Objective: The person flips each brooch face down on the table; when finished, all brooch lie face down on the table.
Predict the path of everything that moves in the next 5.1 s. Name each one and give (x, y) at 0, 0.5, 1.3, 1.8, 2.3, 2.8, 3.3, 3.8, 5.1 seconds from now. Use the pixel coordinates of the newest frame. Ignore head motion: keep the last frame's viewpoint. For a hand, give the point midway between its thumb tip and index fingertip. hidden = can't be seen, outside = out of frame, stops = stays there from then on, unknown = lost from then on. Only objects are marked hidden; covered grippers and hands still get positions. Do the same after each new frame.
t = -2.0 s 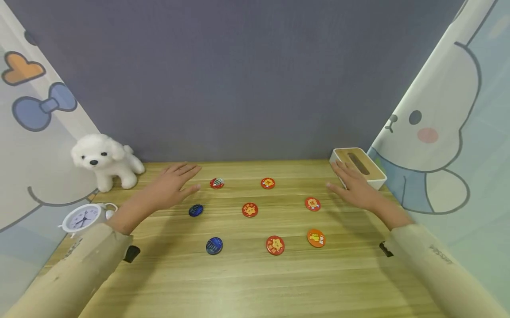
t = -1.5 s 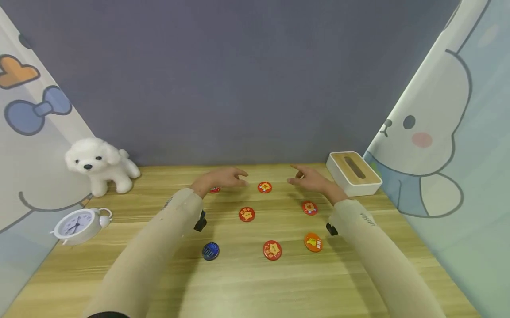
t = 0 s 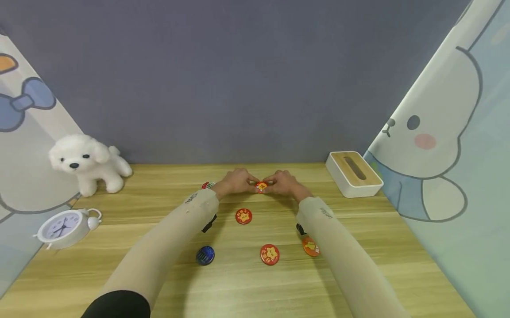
right hand: (261, 188) (262, 188) (262, 188) (264, 186) (266, 186) (266, 187) (266, 187) (266, 188) (270, 194)

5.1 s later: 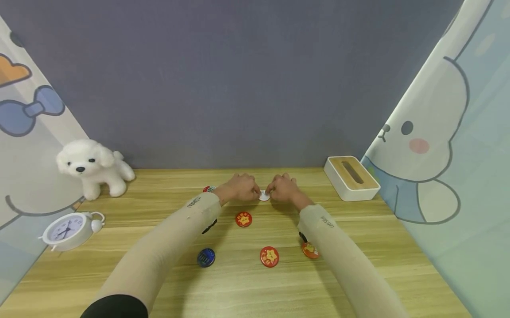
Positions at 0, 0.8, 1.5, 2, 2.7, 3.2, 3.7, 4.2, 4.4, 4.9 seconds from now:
left hand: (259, 198) (259, 197) (253, 183) (212, 172) (200, 187) (203, 190) (203, 192) stops
right hand: (269, 197) (268, 198) (265, 190) (249, 181) (220, 188) (208, 190) stops

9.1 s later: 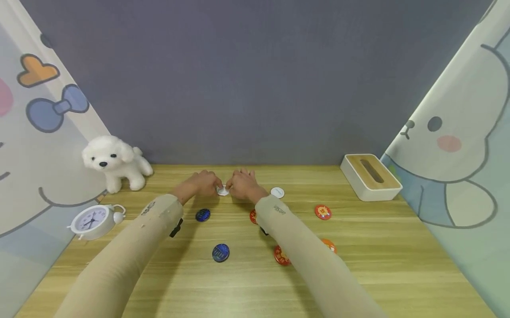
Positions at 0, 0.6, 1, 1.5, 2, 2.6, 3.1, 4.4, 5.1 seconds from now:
left hand: (218, 194) (217, 194) (217, 193) (218, 193) (207, 191) (192, 214) (193, 217) stops
right hand: (226, 191) (225, 192) (225, 192) (225, 193) (220, 195) (200, 216) stops

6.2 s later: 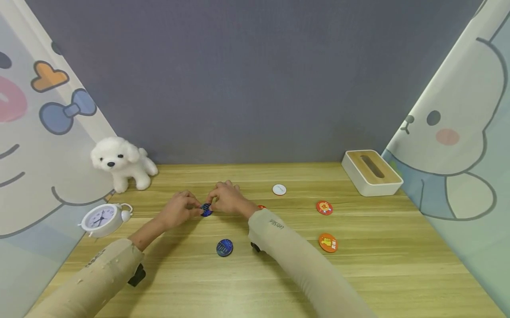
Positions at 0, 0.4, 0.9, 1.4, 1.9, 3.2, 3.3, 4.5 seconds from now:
right hand: (204, 211) (205, 211) (205, 211) (206, 211) (208, 213) (208, 217) (208, 217) (224, 206)

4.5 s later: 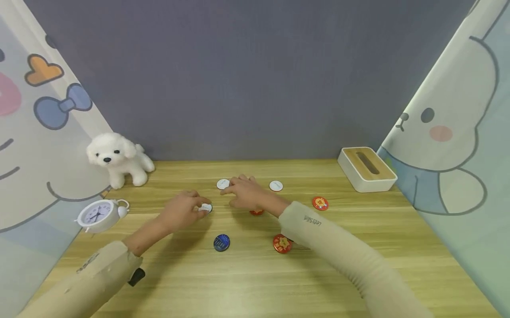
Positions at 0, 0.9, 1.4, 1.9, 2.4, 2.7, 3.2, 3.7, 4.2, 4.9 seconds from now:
left hand: (205, 212) (213, 245) (216, 247) stops
right hand: (221, 202) (220, 248) (218, 248) (218, 248) (218, 248) (218, 249) (218, 250) (218, 247) stops

